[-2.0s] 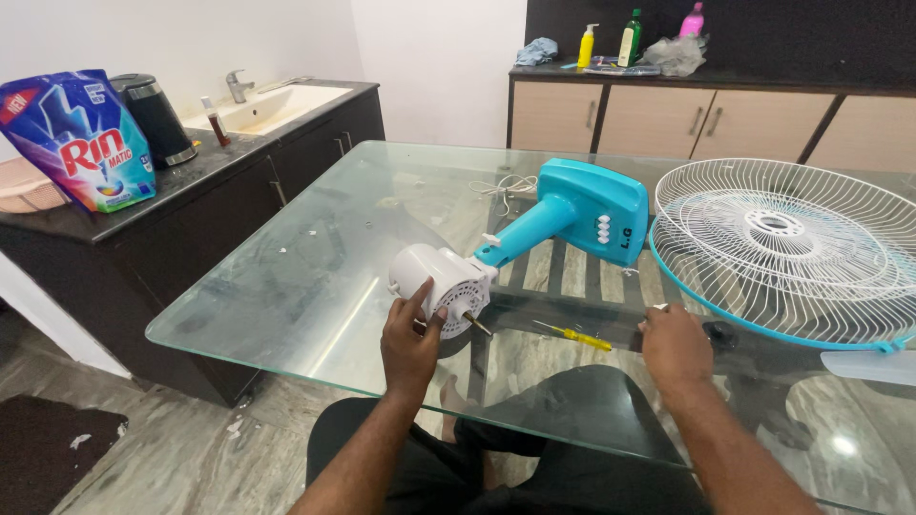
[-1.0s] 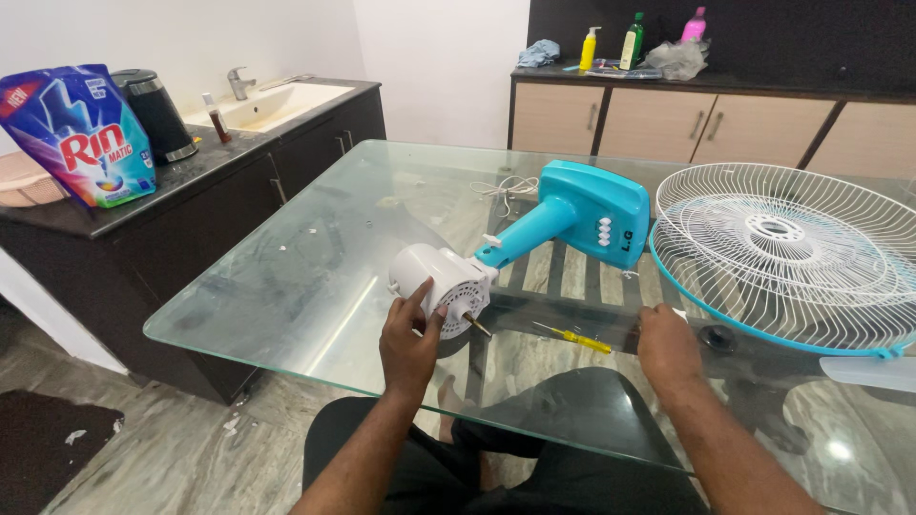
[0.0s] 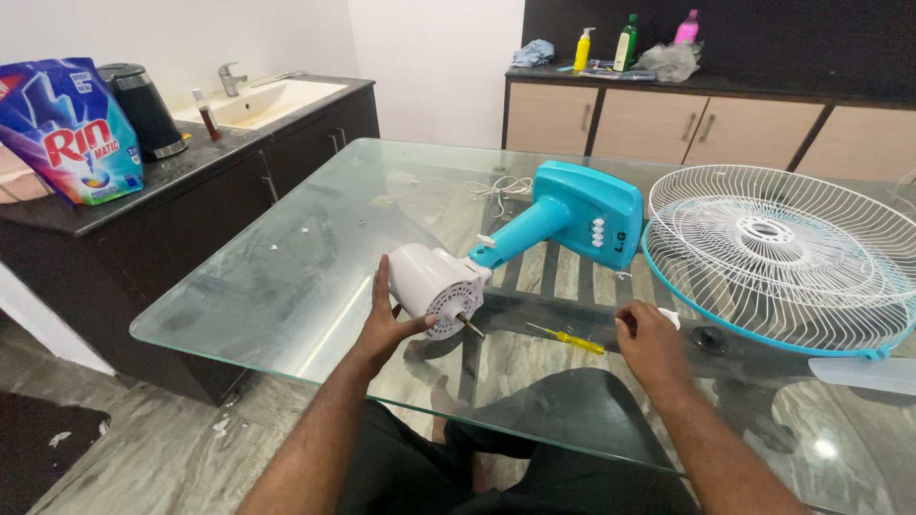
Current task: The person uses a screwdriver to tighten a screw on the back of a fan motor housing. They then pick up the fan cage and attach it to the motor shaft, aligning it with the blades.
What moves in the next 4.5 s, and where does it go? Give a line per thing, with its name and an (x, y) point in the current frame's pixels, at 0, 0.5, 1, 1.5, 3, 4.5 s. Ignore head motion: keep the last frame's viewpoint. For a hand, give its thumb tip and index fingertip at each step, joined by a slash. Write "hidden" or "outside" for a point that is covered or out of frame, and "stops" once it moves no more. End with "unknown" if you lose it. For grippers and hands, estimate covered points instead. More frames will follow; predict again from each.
left hand: (435, 322)/(380, 259) (445, 323)/(397, 264) stops
right hand: (618, 324)/(621, 318) (533, 319)/(535, 313) (469, 313)/(470, 309) (466, 310)/(466, 305) stops

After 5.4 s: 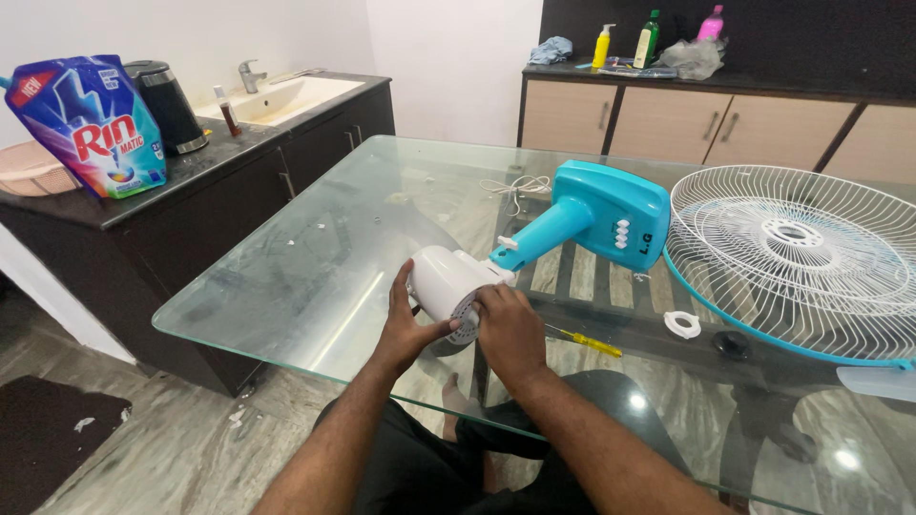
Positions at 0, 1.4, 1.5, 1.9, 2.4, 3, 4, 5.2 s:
left hand: (460, 327)/(407, 260) (460, 325)/(406, 258) (459, 327)/(408, 260) (460, 326)/(407, 259) (461, 326)/(407, 257) (462, 332)/(404, 257) (440, 304)/(400, 263) (441, 297)/(404, 280)
right hand: (477, 304)/(477, 302) (474, 311)/(482, 309) (476, 308)/(482, 305) (477, 304)/(481, 300) (477, 307)/(481, 302) (472, 311)/(481, 303) (485, 301)/(489, 298) (463, 289)/(471, 290)

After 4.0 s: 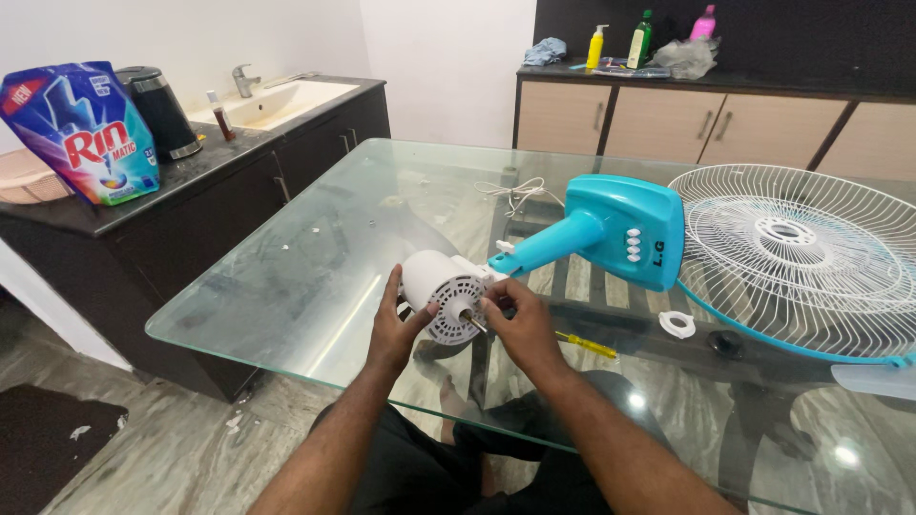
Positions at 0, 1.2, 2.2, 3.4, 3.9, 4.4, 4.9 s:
left hand: (438, 307)/(397, 266) (438, 300)/(401, 283) stops
right hand: (483, 304)/(488, 300) (461, 292)/(469, 293) (461, 290)/(468, 288) (463, 291)/(469, 290) (464, 295)/(471, 292) (463, 287)/(470, 293) (463, 289)/(477, 294)

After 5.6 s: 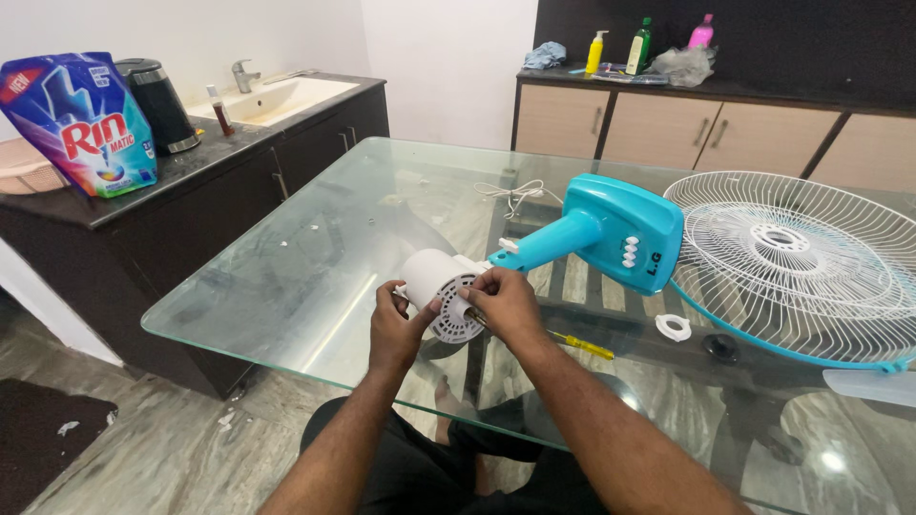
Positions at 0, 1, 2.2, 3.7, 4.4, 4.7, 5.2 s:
yellow screwdriver: (580, 343) (580, 343) (580, 343) (580, 343) (580, 343) (562, 337) (557, 325)
right hand: (463, 292)/(475, 293) (462, 288)/(469, 287) (467, 301)/(473, 294) (465, 308)/(468, 295) (489, 290)/(496, 296) (553, 343)/(567, 326) (553, 327)/(563, 331)

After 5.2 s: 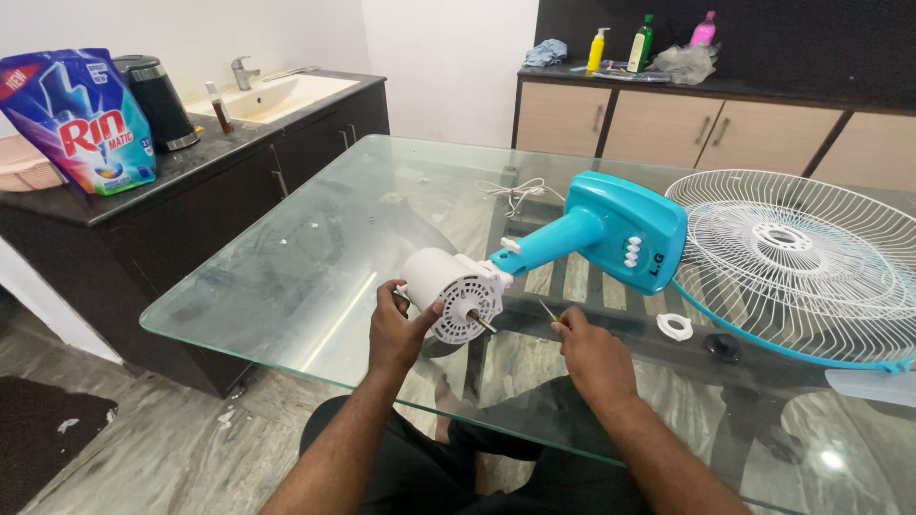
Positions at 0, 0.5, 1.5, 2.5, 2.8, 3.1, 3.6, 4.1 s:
yellow screwdriver: (558, 325) (497, 328) (488, 320) stops
right hand: (554, 327)/(564, 331) (496, 336)/(499, 319) (489, 332)/(490, 314) (487, 325)/(497, 324) (482, 322)/(493, 317) (487, 327)/(494, 310) stops

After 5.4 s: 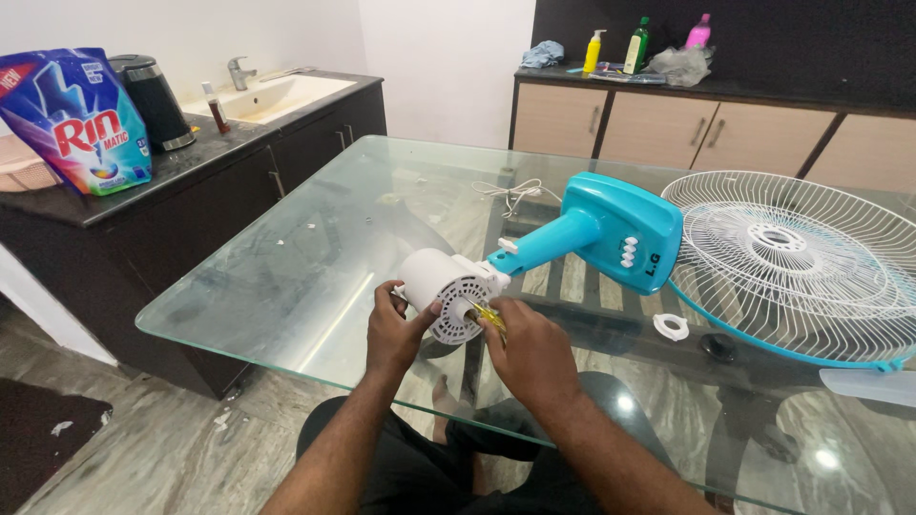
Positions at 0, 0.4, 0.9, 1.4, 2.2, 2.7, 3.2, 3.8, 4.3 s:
left hand: (442, 305)/(399, 288) (442, 305)/(399, 287) (441, 305)/(399, 286) (443, 307)/(400, 288) (447, 309)/(399, 283) (446, 312)/(399, 285) (447, 315)/(398, 286) (449, 323)/(402, 285) (449, 325)/(400, 270)
right hand: (484, 324)/(494, 309) (482, 321)/(494, 317) (484, 321)/(495, 313) (490, 322)/(495, 313) (492, 326)/(500, 318) (493, 328)/(500, 315) (490, 332)/(497, 323) (499, 334)/(503, 325) (497, 338)/(506, 331)

